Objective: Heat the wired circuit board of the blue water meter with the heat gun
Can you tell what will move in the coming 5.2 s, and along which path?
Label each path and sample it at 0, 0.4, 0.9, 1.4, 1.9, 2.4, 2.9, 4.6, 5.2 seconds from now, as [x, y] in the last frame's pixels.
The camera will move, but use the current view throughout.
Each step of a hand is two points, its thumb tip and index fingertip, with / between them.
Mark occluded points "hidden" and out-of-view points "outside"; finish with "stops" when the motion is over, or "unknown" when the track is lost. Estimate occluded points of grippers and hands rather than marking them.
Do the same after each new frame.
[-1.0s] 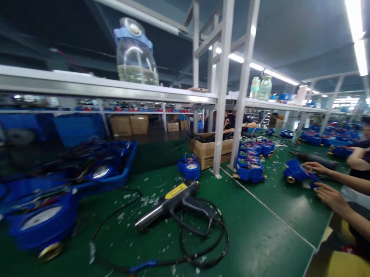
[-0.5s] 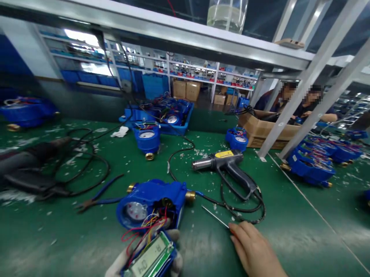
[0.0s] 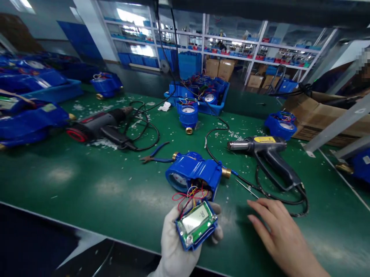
black heat gun with yellow label: [265, 147] [265, 147] [260, 141] [275, 137] [319, 152] [311, 159] [308, 161] [302, 165] [302, 167]
wired LCD circuit board in blue casing: [197, 225] [198, 225] [203, 215] [208, 208] [210, 216] [208, 222] stops
right hand: [252, 220]/[248, 205] [255, 208]/[250, 195] [265, 156]/[273, 149] [280, 154]/[290, 146] [302, 177]/[330, 163] [300, 181]/[326, 179] [297, 187]/[325, 185] [296, 189]/[327, 186] [296, 193]/[328, 190]

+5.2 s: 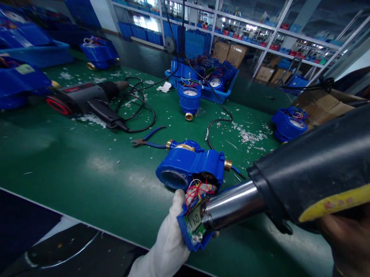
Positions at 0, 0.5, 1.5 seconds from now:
black heat gun with yellow label: [318, 173] [312, 159] [270, 139]
left hand: [183, 198]/[198, 191] [178, 194]/[209, 197] [189, 192]/[211, 192]
right hand: [303, 200]/[342, 201] [302, 195]/[328, 176] [271, 166]/[277, 161]

